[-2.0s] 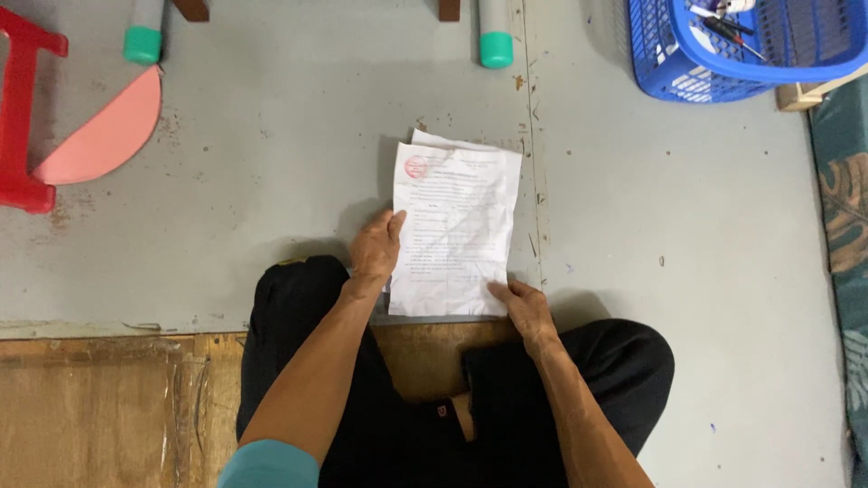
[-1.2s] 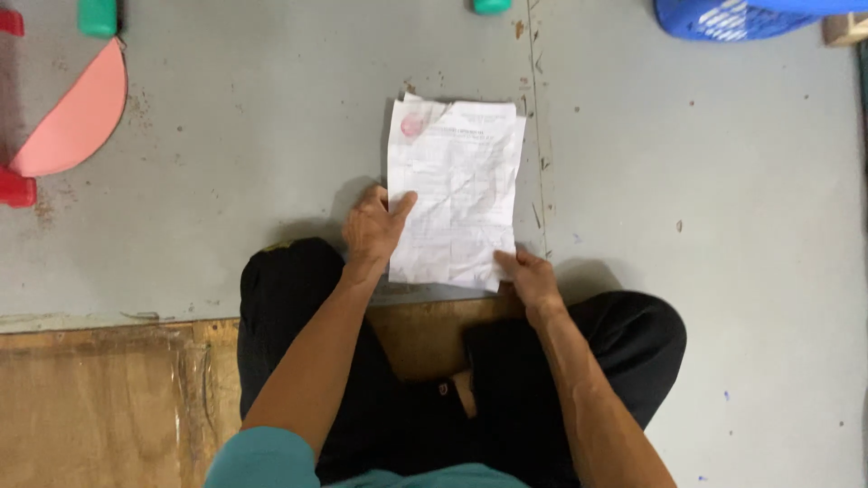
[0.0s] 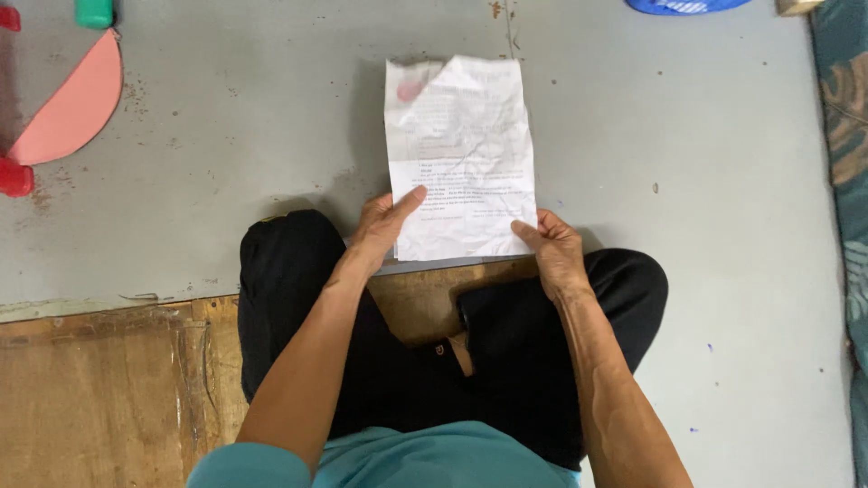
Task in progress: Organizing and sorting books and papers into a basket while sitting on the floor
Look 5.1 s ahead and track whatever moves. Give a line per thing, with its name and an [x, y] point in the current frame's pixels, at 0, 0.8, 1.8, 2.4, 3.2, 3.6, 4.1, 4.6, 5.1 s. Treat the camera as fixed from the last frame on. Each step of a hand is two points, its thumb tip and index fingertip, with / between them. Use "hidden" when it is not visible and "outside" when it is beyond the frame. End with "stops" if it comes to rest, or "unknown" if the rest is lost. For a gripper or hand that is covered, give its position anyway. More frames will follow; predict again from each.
stack of white printed papers: [460, 160] [460, 172] [448, 169] [447, 164] [433, 182] [416, 167] [413, 169] [414, 167] [420, 169]
left hand: [421, 186]/[418, 200] [424, 190]/[424, 207] [413, 190]/[414, 207] [413, 187]/[415, 202] [404, 215]/[403, 227] [393, 207]/[404, 220] [394, 201]/[400, 217] [398, 201]/[403, 218] [398, 200]/[401, 209]
right hand: [512, 224]/[514, 214] [528, 250]/[519, 249] [526, 244]/[512, 239] [526, 244]/[512, 238] [516, 218]/[516, 202] [379, 212]/[389, 174] [468, 192]/[474, 162] [440, 267]/[434, 235] [484, 261]/[490, 223]

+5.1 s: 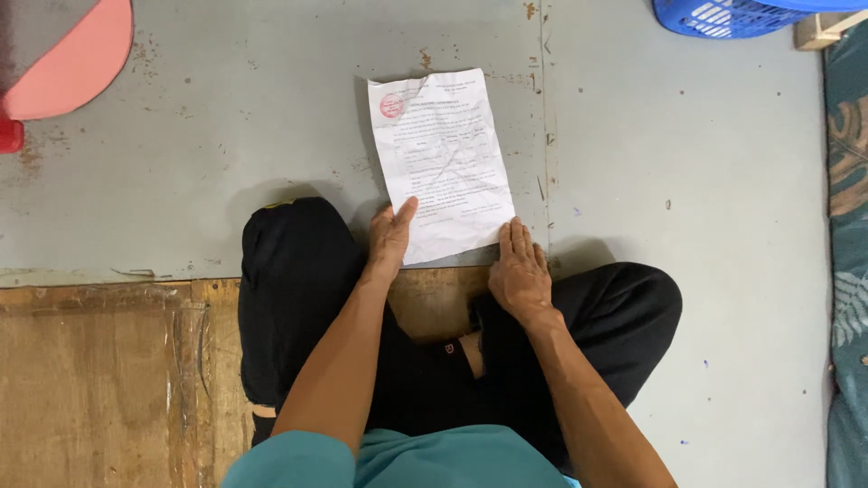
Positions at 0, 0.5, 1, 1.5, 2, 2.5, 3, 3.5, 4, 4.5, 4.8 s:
left hand: [419, 197]/[418, 206] [450, 254]/[443, 216] [446, 260]/[438, 219] [456, 244]/[442, 215] [457, 252]/[453, 196] [461, 253]/[457, 196] [459, 240]/[455, 193] [459, 240]/[454, 193] [457, 237]/[451, 191] [459, 243]/[448, 193] [462, 241]/[449, 198]
right hand: [497, 265]/[506, 227] [487, 261]/[505, 225] [489, 268]/[508, 235] [493, 269]/[509, 235] [497, 279]/[500, 241] [503, 251]/[499, 220] [488, 270]/[486, 237] [479, 274]/[480, 241] [474, 271]/[469, 231] [450, 162]/[449, 128] [422, 173]/[415, 144]

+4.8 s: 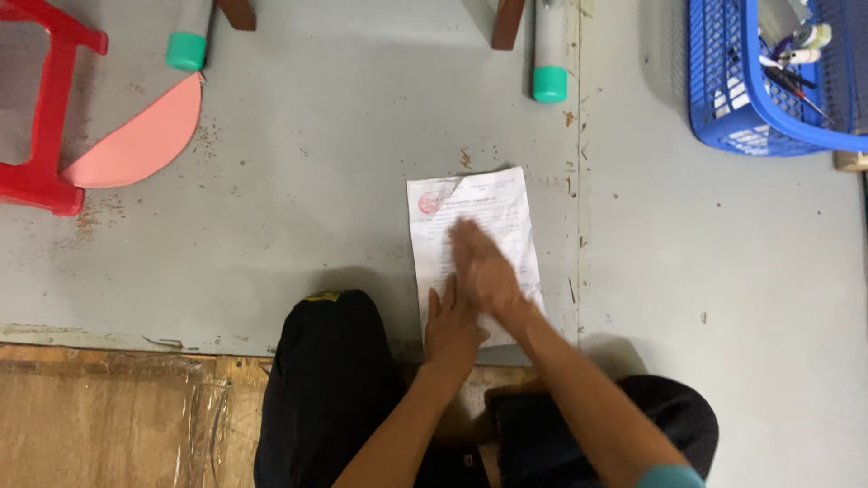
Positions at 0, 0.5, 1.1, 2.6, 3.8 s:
stack of white printed papers: [476, 259] [476, 259] [483, 266] [510, 359] [488, 357]
left hand: [490, 328]/[480, 285] [486, 336]/[482, 283] [445, 289]/[415, 255] [453, 367]/[453, 377] [453, 346]/[445, 359]
right hand: [456, 260]/[452, 233] [438, 207]/[439, 182] [518, 280]/[543, 265] [549, 369]/[548, 367] [527, 359]/[521, 369]

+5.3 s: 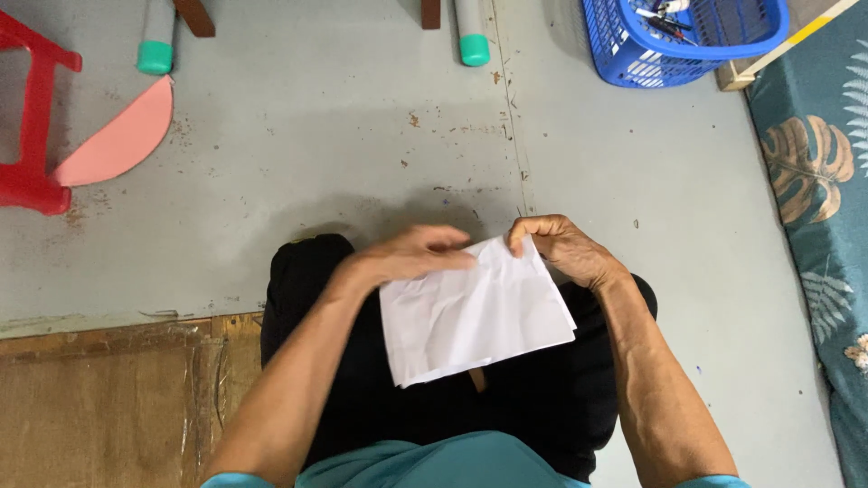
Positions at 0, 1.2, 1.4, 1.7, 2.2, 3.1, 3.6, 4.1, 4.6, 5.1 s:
stack of white printed papers: [475, 310] [491, 266] [510, 264] [554, 245] [629, 246] [643, 160] [605, 80] outside outside outside
left hand: [467, 259]/[463, 247] [455, 189]/[459, 202] [466, 176]/[475, 193] [524, 174]/[521, 176] [762, 197]/[736, 203] [638, 119]/[588, 110] outside/[463, 66] outside outside outside
right hand: [511, 238]/[512, 250] [537, 270]/[538, 299] [560, 272]/[573, 310] [609, 264]/[617, 305] [761, 182]/[770, 160] [829, 94]/[807, 120] [811, 3]/[785, 32] outside outside outside

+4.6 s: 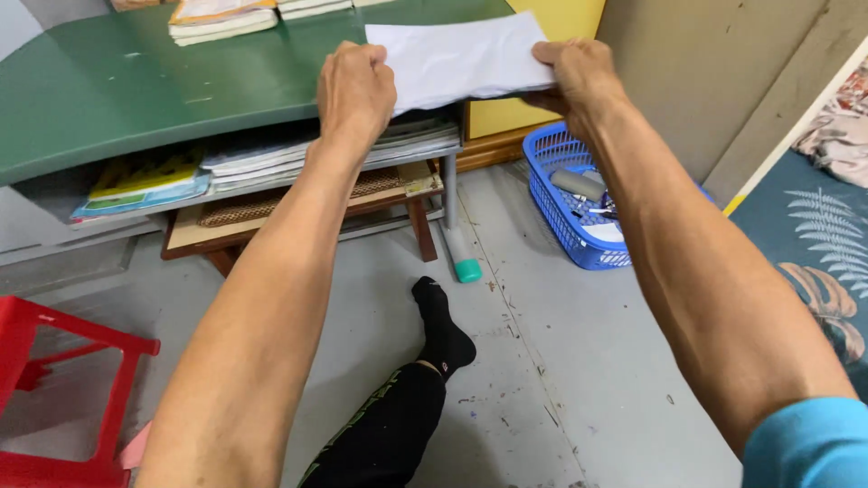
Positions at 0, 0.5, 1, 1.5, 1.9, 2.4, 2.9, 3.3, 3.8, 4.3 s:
stack of white printed papers: [458, 61] [456, 69] [463, 80] [470, 80] [640, 70] [673, 164] [636, 181] stops
left hand: [371, 66]/[383, 80] [408, 125]/[404, 62] [395, 133]/[390, 65] [404, 114]/[421, 49] [565, 91]/[624, 59] [633, 190]/[660, 171] [633, 235]/[598, 252] [605, 203]/[607, 185] [653, 259]/[651, 261] [816, 215]/[807, 227]
right hand: [532, 45]/[541, 48] [530, 59]/[546, 59] [539, 63]/[544, 65] [551, 54]/[550, 58] [730, 58]/[728, 66] [728, 168]/[728, 176] [660, 227]/[660, 245] [646, 205]/[651, 221] [701, 263]/[702, 249] [836, 232]/[855, 230]

